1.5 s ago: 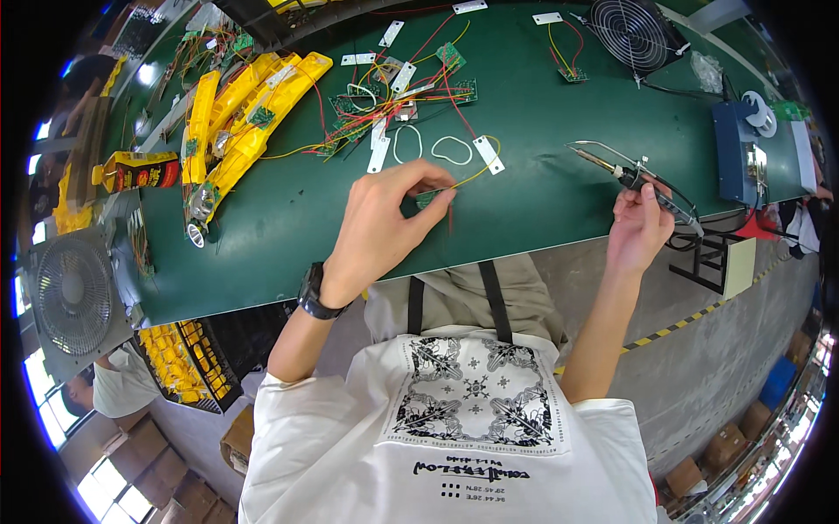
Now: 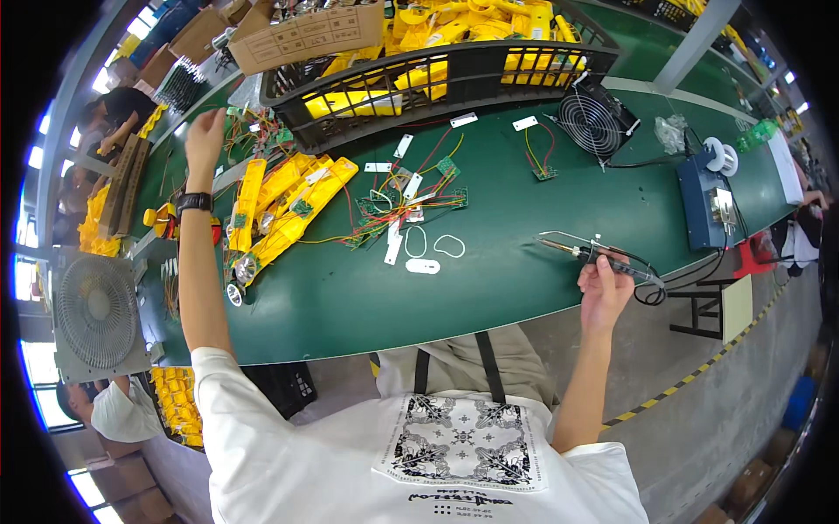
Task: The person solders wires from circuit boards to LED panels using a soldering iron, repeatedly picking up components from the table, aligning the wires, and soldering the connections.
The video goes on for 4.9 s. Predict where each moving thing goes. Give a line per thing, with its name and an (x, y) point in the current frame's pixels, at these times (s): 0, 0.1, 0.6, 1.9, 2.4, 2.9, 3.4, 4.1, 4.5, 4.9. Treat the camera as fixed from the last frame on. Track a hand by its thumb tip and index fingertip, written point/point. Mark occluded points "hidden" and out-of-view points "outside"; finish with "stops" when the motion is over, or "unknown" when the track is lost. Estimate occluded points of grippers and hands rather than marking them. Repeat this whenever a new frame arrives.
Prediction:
soldering iron with solder feed tube: (593, 255) (601, 261) (603, 265) (602, 273) stops
green circuit board wired to white LED panel: (220, 122) (255, 113) hidden hidden hidden hidden hidden hidden hidden hidden
green circuit board wired to white LED panel: (539, 155) (539, 155) (550, 154) (451, 226) (459, 227) (307, 200) (343, 193) (350, 215) (348, 222) (325, 221)
left hand: (229, 110)/(225, 112) (269, 110)/(253, 115) (553, 183)/(552, 167) (397, 211)/(391, 198) (449, 238)/(452, 229) (289, 205)/(294, 205) (324, 194)/(324, 188) (343, 229)/(338, 217) (342, 235)/(335, 218) (300, 216)/(310, 203)
right hand: (609, 260)/(609, 250) (611, 264)/(612, 254) (607, 267)/(609, 257) (616, 272)/(615, 260) stops

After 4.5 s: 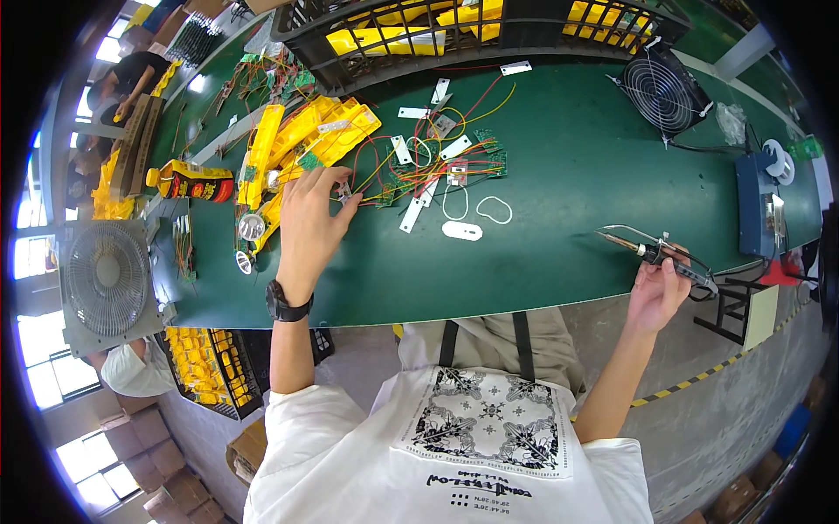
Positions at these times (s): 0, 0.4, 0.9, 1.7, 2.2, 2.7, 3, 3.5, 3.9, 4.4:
green circuit board wired to white LED panel: (362, 178) (333, 178) (326, 241) (314, 269) (275, 282) (272, 284) (290, 291) (310, 302) (240, 272) (202, 260)
left hand: (355, 194)/(347, 174) (302, 174)/(316, 159) (268, 228)/(316, 215) (253, 263)/(302, 249) (233, 279)/(260, 272) (233, 278)/(256, 272) (239, 281)/(270, 280) (257, 289)/(299, 291) (200, 280)/(221, 263) (188, 273)/(193, 270)

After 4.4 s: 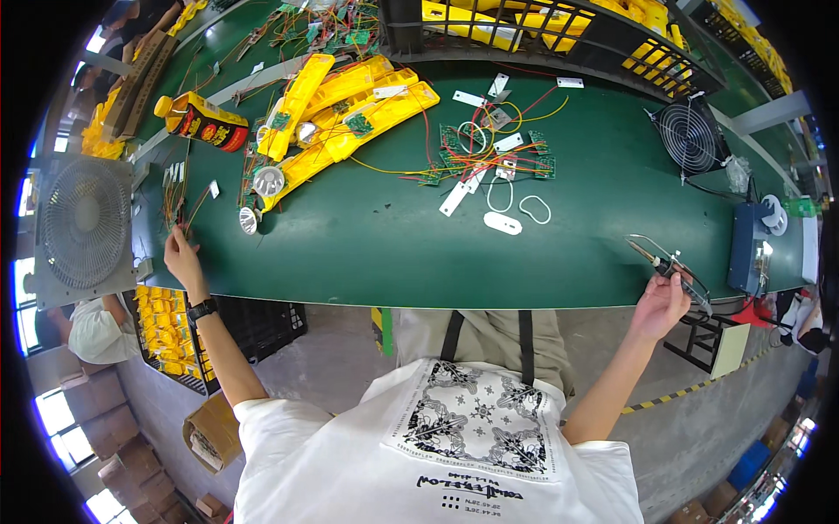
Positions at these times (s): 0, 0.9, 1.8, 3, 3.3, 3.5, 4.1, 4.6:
green circuit board wired to white LED panel: hidden hidden (514, 47) (473, 162) (486, 158) (464, 153) (432, 107) (377, 98)
white rubber band: (472, 138) (472, 138) (472, 138) (472, 138) (465, 193) (459, 241) (461, 267) (461, 267)
left hand: (176, 226)/(181, 225) (549, 91)/(546, 82) outside (465, 205)/(461, 191) (482, 165)/(476, 160) (455, 88)/(457, 122) (413, 52)/(450, 55) (379, 35)/(389, 73)

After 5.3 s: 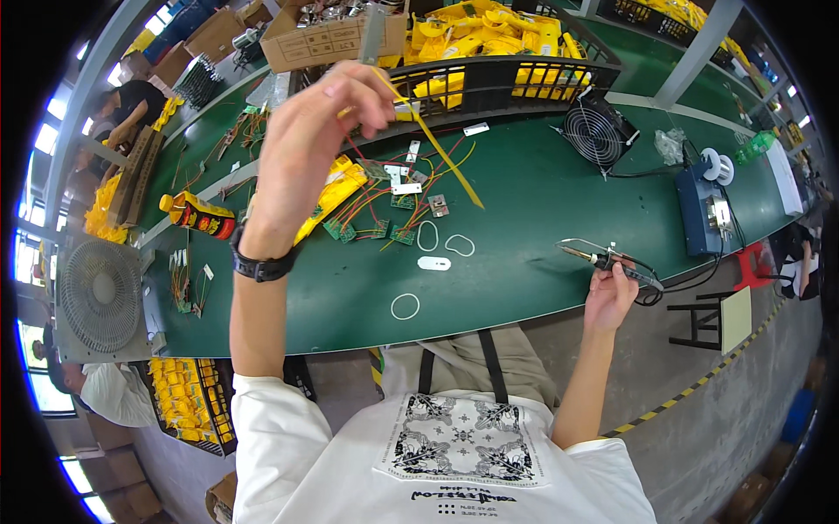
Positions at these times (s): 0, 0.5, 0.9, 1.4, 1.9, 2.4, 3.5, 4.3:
green circuit board wired to white LED panel: (380, 111) (465, 252) (475, 251) (320, 130) (223, 66) hidden hidden hidden
green circuit board wired to white LED panel: (454, 155) (454, 155) (454, 155) (454, 155) (454, 155) (471, 134) (478, 127) (405, 85)
left hand: (339, 85)/(376, 123) (451, 250)/(466, 262) (463, 269)/(468, 269) (203, 114)/(225, 123) (237, 59)/(230, 62) (469, 142)/(467, 132) (446, 49)/(442, 40) (358, 21)/(356, 17)

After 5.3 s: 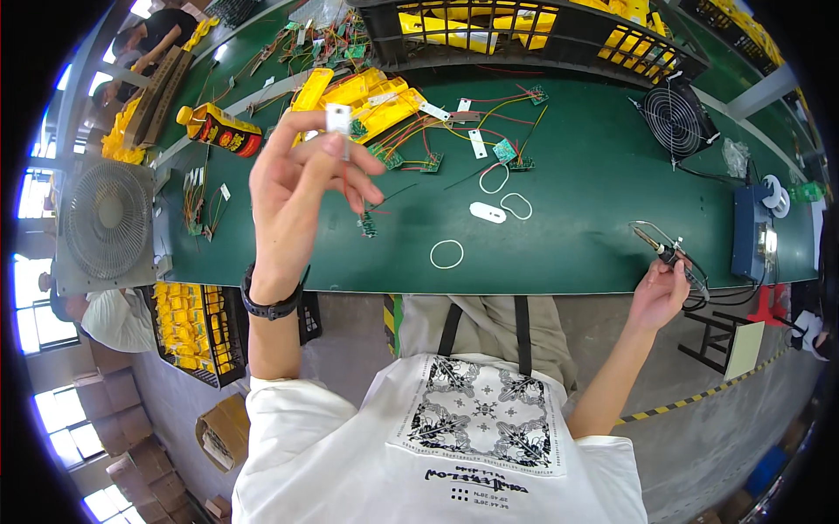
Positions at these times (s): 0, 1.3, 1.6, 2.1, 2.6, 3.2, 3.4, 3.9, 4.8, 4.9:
soldering iron with solder feed tube: (669, 255) (672, 256) (674, 254) (678, 253) (664, 233) (649, 233) (651, 232) (649, 232) (665, 236) (667, 238)
green circuit board wired to white LED panel: (359, 190) (373, 211) (373, 231) (372, 233) (384, 230) (382, 227) (381, 226) (379, 225) (538, 177) (532, 213)
left hand: (344, 140)/(352, 129) (295, 207)/(304, 197) (312, 225)/(316, 222) (313, 241)/(302, 235) (345, 200)/(332, 217) (349, 204)/(337, 213) (349, 208)/(342, 217) (350, 206)/(340, 214) (519, 139)/(533, 142) (508, 179)/(521, 181)
right hand: (681, 266)/(681, 250) (683, 267)/(680, 254) (686, 267)/(681, 251) (692, 266)/(685, 254) (684, 249)/(675, 235) (665, 244)/(658, 232) (668, 242)/(660, 230) (667, 241)/(661, 227) (676, 249)/(670, 235) (678, 248)/(672, 235)

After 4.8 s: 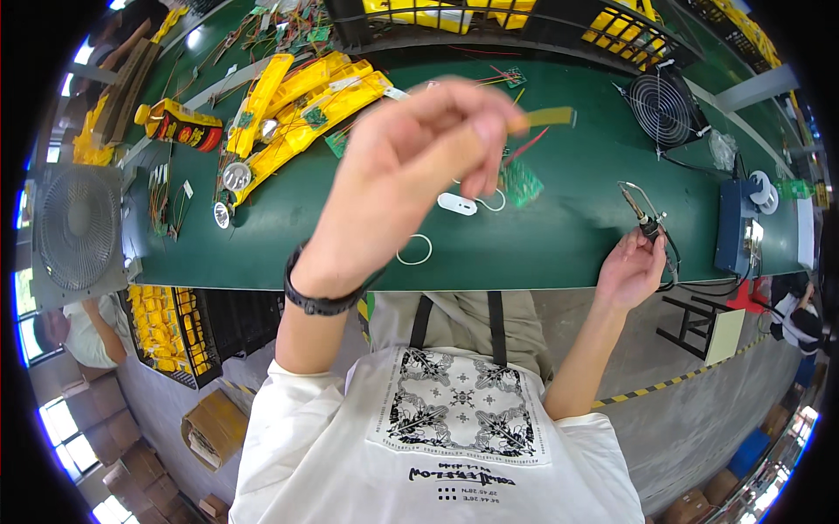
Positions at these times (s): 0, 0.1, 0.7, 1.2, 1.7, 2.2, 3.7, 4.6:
soldering iron with solder feed tube: (650, 228) (652, 229) (641, 224) (635, 224) (633, 221) (634, 219) (564, 273) (561, 273)
green circuit board wired to white LED panel: (516, 168) (508, 207) (383, 188) (401, 173) (418, 178) (442, 213) (472, 278) (470, 280)
left hand: (494, 125)/(511, 128) (481, 171)/(496, 171) (363, 197)/(364, 190) (388, 168)/(381, 163) (405, 185)/(407, 179) (424, 222)/(429, 213) (453, 273)/(465, 259) (447, 272)/(459, 263)
right hand: (662, 241)/(656, 227) (664, 241)/(658, 227) (657, 237)/(650, 221) (650, 235)/(646, 218) (652, 231)/(647, 215) (653, 228)/(648, 215) (571, 279)/(579, 259) (567, 280)/(578, 256)

